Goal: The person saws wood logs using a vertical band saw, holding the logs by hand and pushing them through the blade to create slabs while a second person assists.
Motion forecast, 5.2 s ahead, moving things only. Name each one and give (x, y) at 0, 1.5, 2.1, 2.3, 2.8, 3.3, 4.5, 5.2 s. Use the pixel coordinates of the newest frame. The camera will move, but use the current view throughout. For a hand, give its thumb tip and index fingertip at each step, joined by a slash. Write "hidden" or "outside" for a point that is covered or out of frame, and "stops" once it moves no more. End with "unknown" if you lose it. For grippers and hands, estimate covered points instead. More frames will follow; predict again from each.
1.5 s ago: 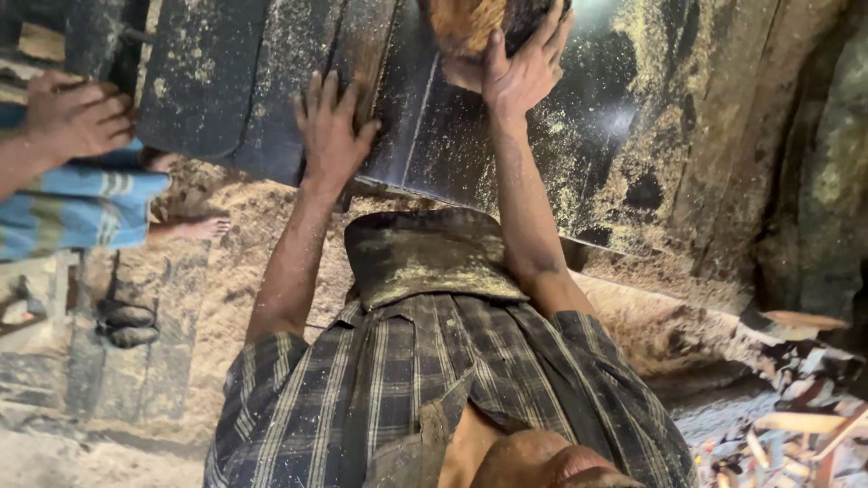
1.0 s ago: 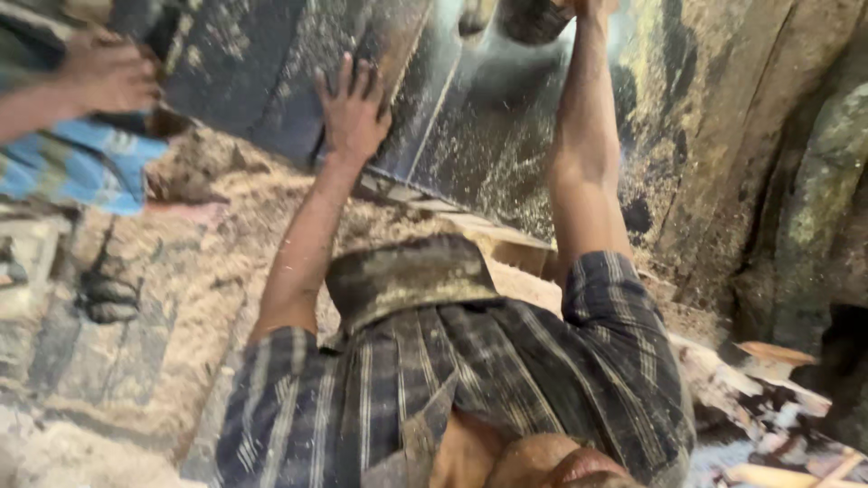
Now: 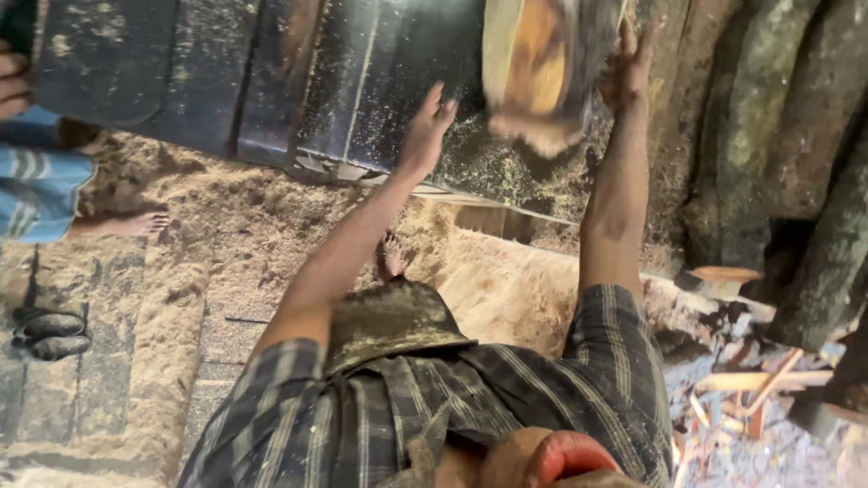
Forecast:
thick partly sawn log with orange knots: (545, 65) (464, 159) (464, 73) (445, 60) (445, 52) outside outside (496, 43)
left hand: (450, 108)/(437, 82) (404, 300)/(383, 228) (375, 136)/(381, 91) (352, 101)/(354, 59) (335, 136)/(336, 85) (372, 42)/outside outside (379, 173)/(381, 165)
right hand: (661, 39)/(633, 32) (527, 203)/(500, 183) (510, 127)/(521, 104) (506, 90)/(513, 66) (486, 172)/(493, 143) (511, 110)/(518, 84) outside outside

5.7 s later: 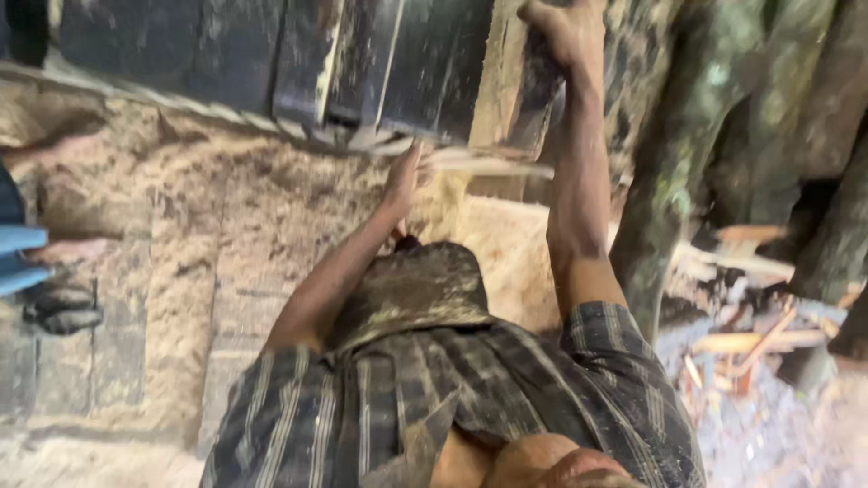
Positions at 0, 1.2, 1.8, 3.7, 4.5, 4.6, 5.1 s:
thick partly sawn log with orange knots: (522, 75) (429, 9) outside hidden hidden hidden outside
left hand: (414, 141)/(427, 145) (412, 138)/(386, 71) (393, 17)/outside outside (284, 143)/(268, 144) (290, 170)/(268, 173) (302, 172)/(275, 169)
right hand: (522, 23)/outside (436, 57)/(478, 8) outside (538, 40)/(550, 29) outside outside outside

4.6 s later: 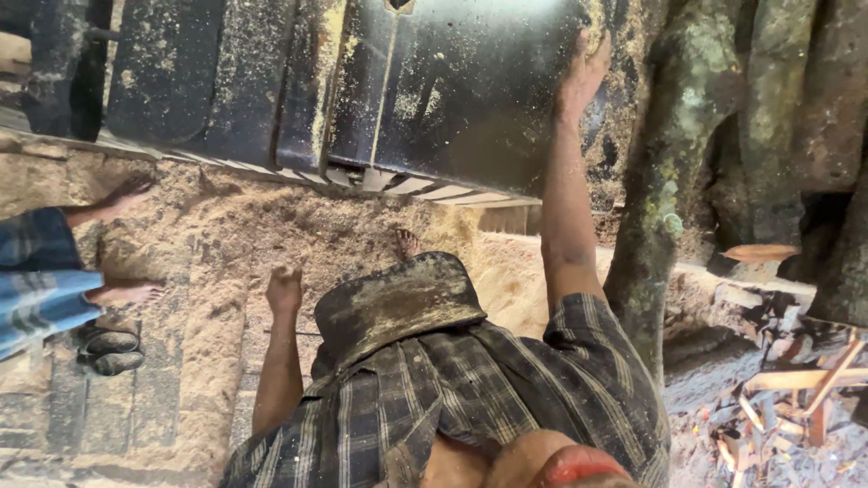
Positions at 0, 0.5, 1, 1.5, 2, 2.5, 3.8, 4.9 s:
thick partly sawn log with orange knots: hidden (535, 61) (553, 218) (491, 234) (381, 147) (384, 95) hidden hidden
long crooked mossy log: (667, 183) (667, 183) (667, 183) (667, 183) (667, 183) (667, 183) (508, 183) (576, 294)
left hand: (302, 258)/(284, 260) (315, 257)/(291, 253) (512, 215)/(536, 186) (487, 247)/(459, 242) (353, 230)/(344, 205) (368, 115)/(341, 66) (439, 235)/(424, 158) (513, 374)/(526, 349)
right hand: (584, 32)/(609, 29) (550, 79)/(621, 57) (548, 308)/(571, 256) (461, 312)/(514, 278) (369, 191)/(414, 175) (413, 93)/(431, 78) (497, 234)/(493, 221) (522, 359)/(568, 311)

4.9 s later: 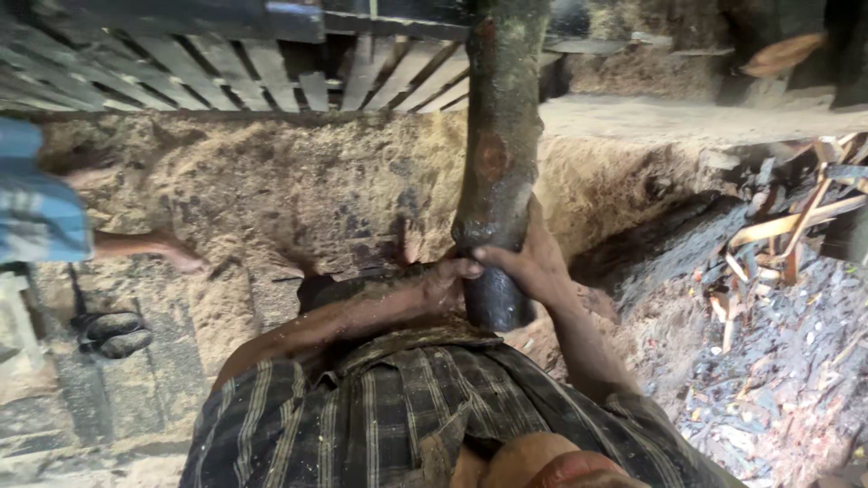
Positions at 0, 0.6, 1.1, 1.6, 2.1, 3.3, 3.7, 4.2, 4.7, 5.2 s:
long crooked mossy log: (502, 156) (429, 159) (346, 160) (263, 140) (205, 67) outside (183, 160) (292, 188) (398, 53) (386, 170)
left hand: (479, 268)/(499, 243) (399, 233)/(433, 233) (331, 253)/(356, 215) (266, 254)/(210, 196) (116, 158)/(34, 87) (136, 123)/(54, 71) (129, 317)/(38, 308) (289, 281)/(252, 231) (399, 86)/(429, 80) (388, 263)/(354, 214)
right hand: (482, 250)/(535, 193) (430, 200)/(440, 170) (388, 187)/(358, 170) (299, 184)/(303, 155) (184, 109)/(187, 101) outside (247, 168)/(239, 164) (360, 133)/(367, 115) (391, 142)/(451, 63) (412, 253)/(394, 213)

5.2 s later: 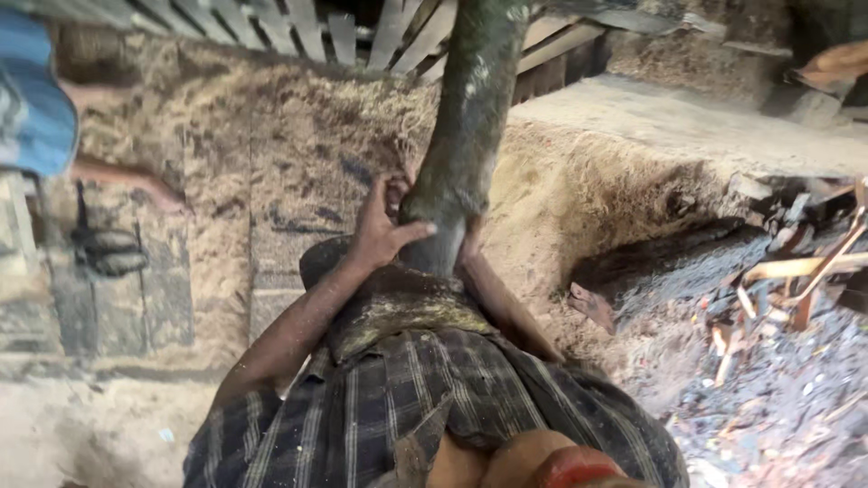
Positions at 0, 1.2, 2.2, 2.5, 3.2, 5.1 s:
long crooked mossy log: (468, 129) (445, 68) (450, 104) (427, 126) (438, 79) hidden
left hand: (435, 228)/(406, 175) (419, 183)/(409, 145) (418, 180)/(424, 177) (422, 245)/(412, 220) (425, 227)/(420, 201) (501, 20)/outside
right hand: (452, 225)/(435, 183) (454, 183)/(416, 164) (437, 205)/(474, 165) (403, 260)/(454, 177) (412, 235)/(464, 158) unknown

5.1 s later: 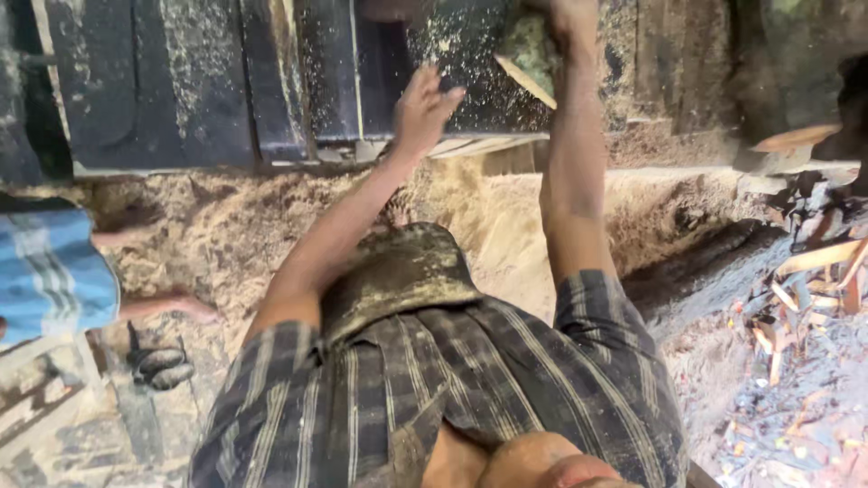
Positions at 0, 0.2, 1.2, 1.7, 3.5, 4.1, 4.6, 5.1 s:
mossy log with branch stub: hidden (528, 82) (399, 243) (393, 168) outside hidden hidden hidden
straight log with pale lichen spots: hidden hidden hidden (573, 67) hidden (450, 149) (391, 217) (389, 167)
left hand: (460, 89)/(432, 62) (531, 166)/(489, 91) (399, 318)/(391, 278) (414, 295)/(385, 242) outside (447, 190)/(410, 175) (412, 306)/(381, 270) (408, 271)/(374, 237)

